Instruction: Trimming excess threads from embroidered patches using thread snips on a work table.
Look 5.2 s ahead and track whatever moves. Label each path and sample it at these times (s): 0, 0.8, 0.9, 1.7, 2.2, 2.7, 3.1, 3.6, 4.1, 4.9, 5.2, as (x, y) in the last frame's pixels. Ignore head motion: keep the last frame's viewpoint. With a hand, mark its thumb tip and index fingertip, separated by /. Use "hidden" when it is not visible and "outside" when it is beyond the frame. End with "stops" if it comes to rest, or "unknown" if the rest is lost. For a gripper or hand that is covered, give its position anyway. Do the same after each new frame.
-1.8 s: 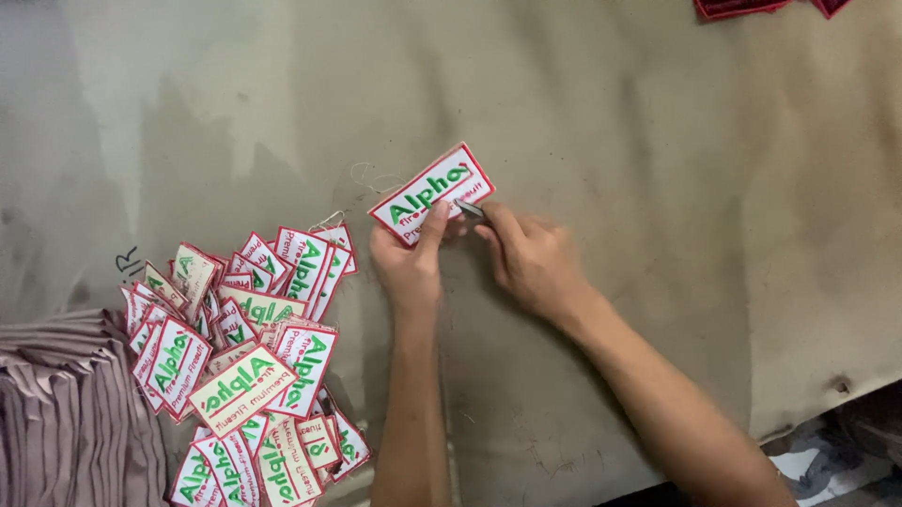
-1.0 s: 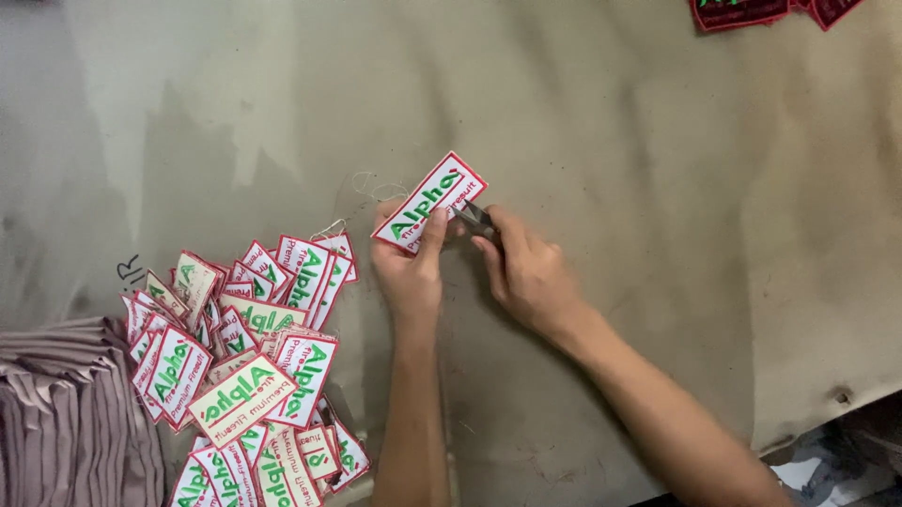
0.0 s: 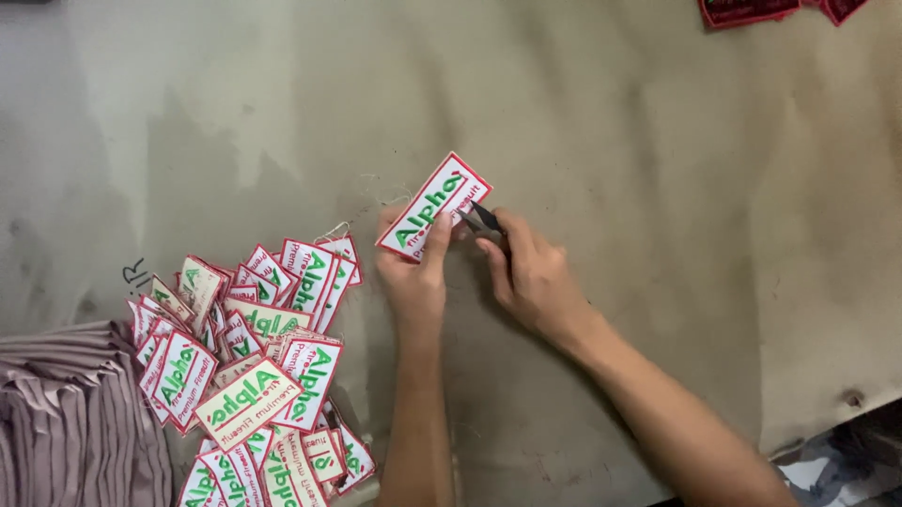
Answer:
white Alpha patch with red border: (434, 207) (447, 209) (449, 208) (437, 208) (441, 214) (436, 211) (426, 211) (418, 205) (426, 200) (413, 192) (417, 190)
metal thread snips: (483, 221) (484, 222) (485, 222) (498, 221) (482, 228) (496, 221) (513, 214) (491, 226) (483, 233) (477, 250) (462, 251)
left hand: (444, 217)/(426, 208) (454, 217)/(435, 209) (456, 219)/(439, 210) (449, 218)/(431, 208) (452, 221)/(434, 213) (453, 226)/(436, 218) (443, 222)/(428, 222) (426, 214)/(422, 208) (427, 208)/(429, 208) (412, 208)/(413, 201) (421, 206)/(418, 199)
right hand: (480, 243)/(489, 221) (482, 243)/(487, 221) (485, 240)/(488, 218) (498, 240)/(503, 225) (490, 244)/(490, 231) (492, 238)/(498, 221) (500, 231)/(513, 208) (489, 241)/(498, 223) (485, 247)/(488, 229) (478, 262)/(484, 249) (468, 263)/(477, 255)

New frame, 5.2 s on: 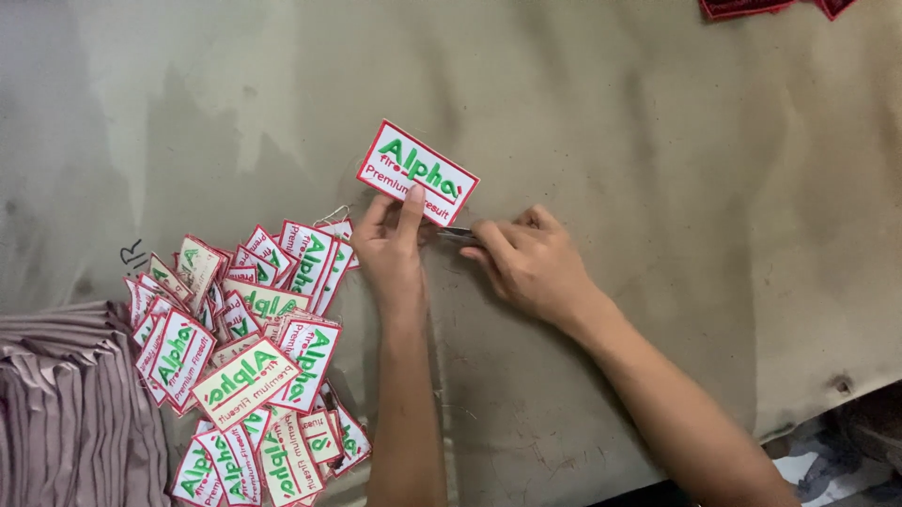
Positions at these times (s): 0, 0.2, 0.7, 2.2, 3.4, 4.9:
metal thread snips: (461, 235) (462, 232) (491, 206) (486, 214) (482, 220) (497, 217)
left hand: (421, 189)/(418, 184) (421, 190)/(416, 185) (421, 189)/(422, 182) (454, 206)/(451, 196) (439, 203)/(430, 189) (439, 206)/(430, 199)
right hand: (467, 246)/(476, 240) (471, 240)/(479, 238) (489, 217)/(501, 207) (488, 224)/(494, 213) (485, 231)/(491, 227) (491, 227)/(501, 217)

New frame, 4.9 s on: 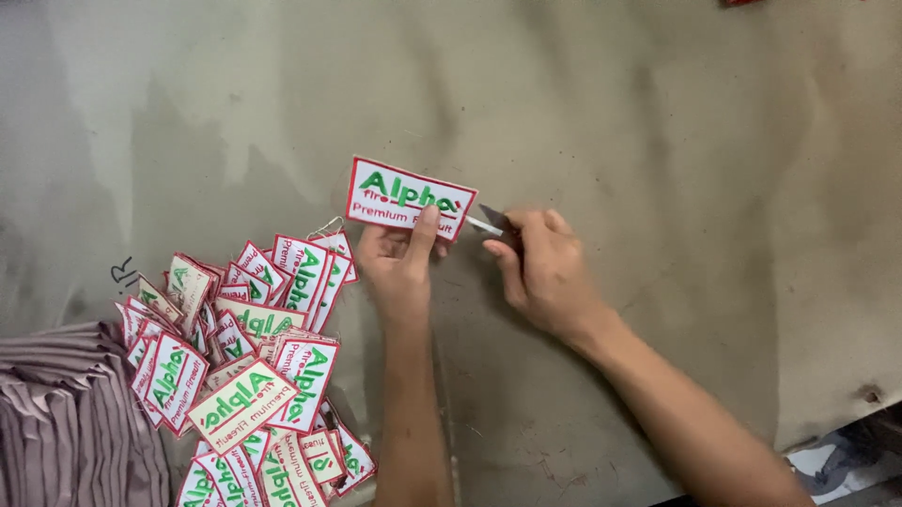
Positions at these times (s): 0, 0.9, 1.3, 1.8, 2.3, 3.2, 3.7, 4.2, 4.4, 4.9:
white Alpha patch with red border: (410, 199) (412, 222) (415, 223) (413, 225) (416, 223) (413, 226) (409, 231) stops
metal thread snips: (498, 227) (482, 227) (482, 226) (499, 216) (489, 224) (480, 228) stops
left hand: (435, 216)/(426, 208) (439, 233)/(409, 209) (442, 235)/(412, 213) (436, 224)/(407, 203) (443, 224)/(413, 204) (437, 225)/(413, 208) (429, 235)/(406, 210) stops

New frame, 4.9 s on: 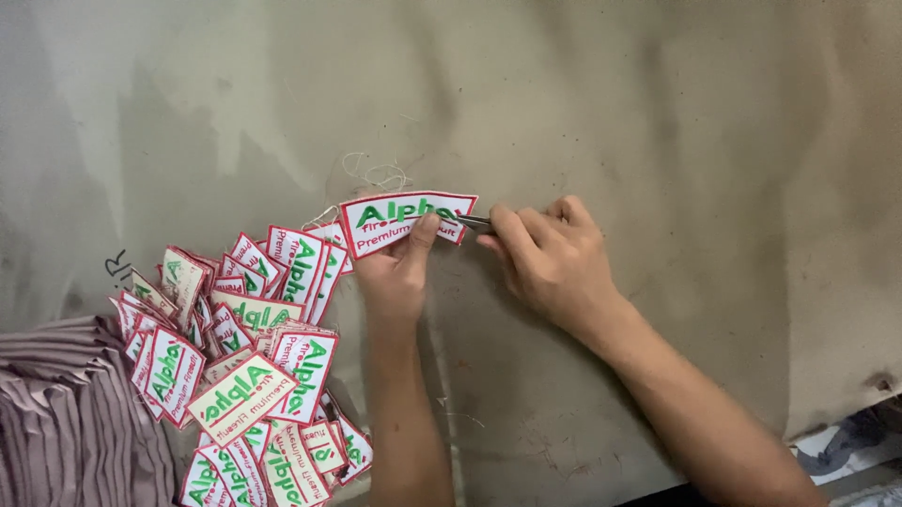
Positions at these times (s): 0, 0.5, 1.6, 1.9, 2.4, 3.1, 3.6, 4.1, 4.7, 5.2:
white Alpha patch with red border: (406, 223) (404, 216) (451, 191) (461, 184) (461, 187) (457, 210) (455, 219) stops
metal thread snips: (476, 223) (482, 221) (504, 197) (504, 203) (514, 200) (501, 207) (497, 210) (512, 209) (506, 207) (500, 212)
left hand: (432, 223)/(402, 198) (430, 224)/(398, 197) (422, 204)/(455, 204) (435, 201)/(455, 205) (442, 202)/(460, 206) (463, 217)/(461, 213) (467, 226)/(472, 212) (459, 225)/(463, 216) stops
right hand: (485, 231)/(496, 227) (489, 229)/(496, 226) (497, 219)/(512, 207) (500, 221)/(510, 208) (508, 216)/(518, 201) (496, 223)/(507, 211) (501, 226)/(508, 219) (511, 224)/(520, 211) (505, 223)/(516, 211) (501, 227)/(509, 217)

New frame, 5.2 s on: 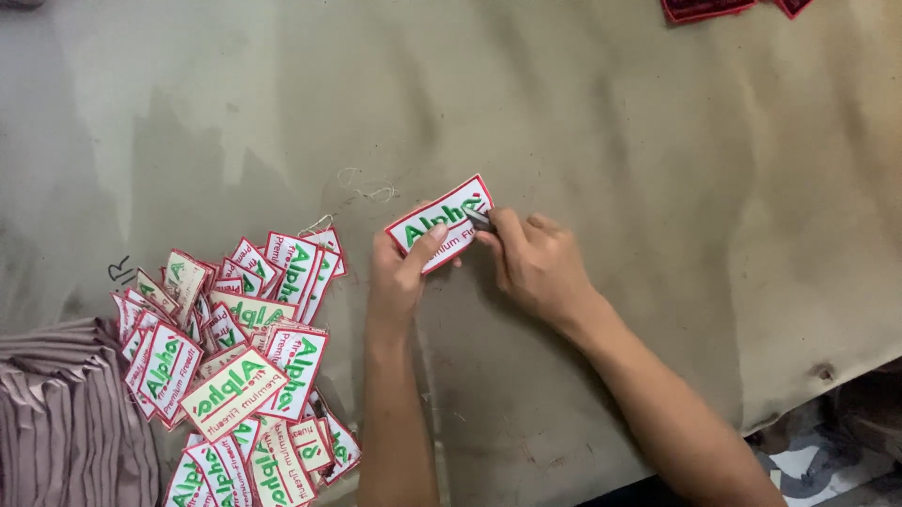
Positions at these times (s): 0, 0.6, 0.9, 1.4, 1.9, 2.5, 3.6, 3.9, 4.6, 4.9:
white Alpha patch with red border: (441, 224) (442, 218) (444, 210) (442, 209) (447, 215) (447, 214) (464, 215) (461, 206) (457, 194) (455, 175)
metal thread snips: (481, 220) (482, 217) (479, 217) (474, 223) (476, 223) (473, 227) (525, 212) (518, 209) (514, 198) (519, 196)
left hand: (445, 229)/(452, 218) (446, 224)/(449, 213) (442, 221)/(442, 206) (445, 219)/(441, 201) (449, 224)/(450, 215) (448, 230)/(451, 223) (464, 219)/(465, 231) (460, 215)/(458, 229) (451, 219)/(437, 215) (411, 262)/(394, 239)
right hand: (482, 232)/(489, 225) (484, 227)/(490, 224) (480, 231)/(486, 219) (477, 238)/(481, 224) (476, 236)/(482, 220) (477, 237)/(481, 230) (485, 218)/(518, 189) (506, 214)/(520, 220) (496, 207)/(503, 202) (505, 203)/(509, 202)

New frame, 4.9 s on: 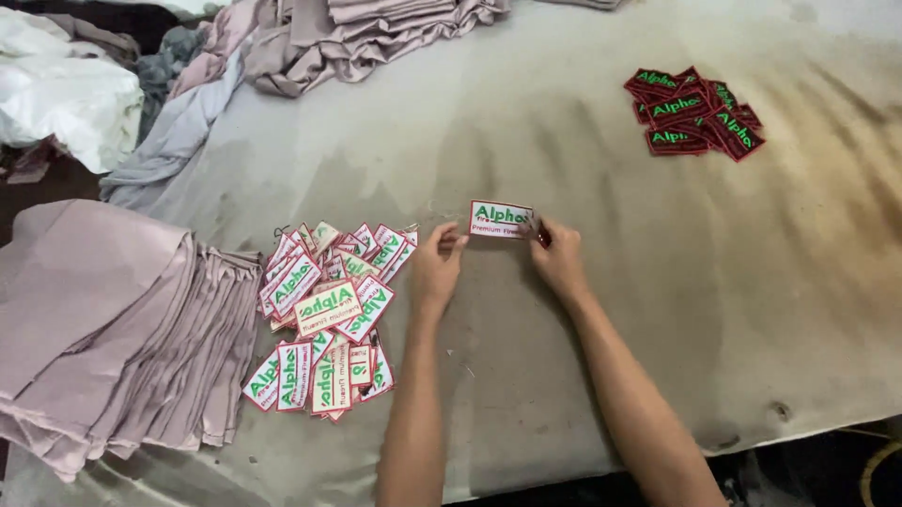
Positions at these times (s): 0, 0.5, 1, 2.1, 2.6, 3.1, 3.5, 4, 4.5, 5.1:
white Alpha patch with red border: (500, 220) (505, 215) (512, 245) (690, 132) (690, 132) (689, 123) (674, 116) (557, 113) stops
metal thread snips: (540, 231) (542, 229) (556, 222) (630, 194) (657, 191) (699, 157) (699, 146) (584, 150) (518, 225) (499, 233)
white Alpha patch with red border: hidden hidden hidden hidden hidden (371, 223) (432, 232) (467, 227) (469, 227) (444, 212)
left hand: (464, 237)/(456, 228) (388, 246)/(383, 235) (390, 243)/(387, 230) (381, 253)/(358, 232) (382, 238)/(354, 214) (338, 221)/(341, 230) (411, 216)/(411, 233) (448, 229)/(455, 230) (469, 229)/(465, 234) (442, 212)/(446, 218)
right hand: (530, 235)/(532, 234) (525, 225)/(532, 232) (537, 228)/(540, 237) (613, 191)/(608, 192) (649, 182)/(642, 182) (684, 151)/(681, 150) (677, 135)/(677, 132) (559, 144)/(557, 141) (495, 231)/(502, 236) (497, 216)/(495, 227)

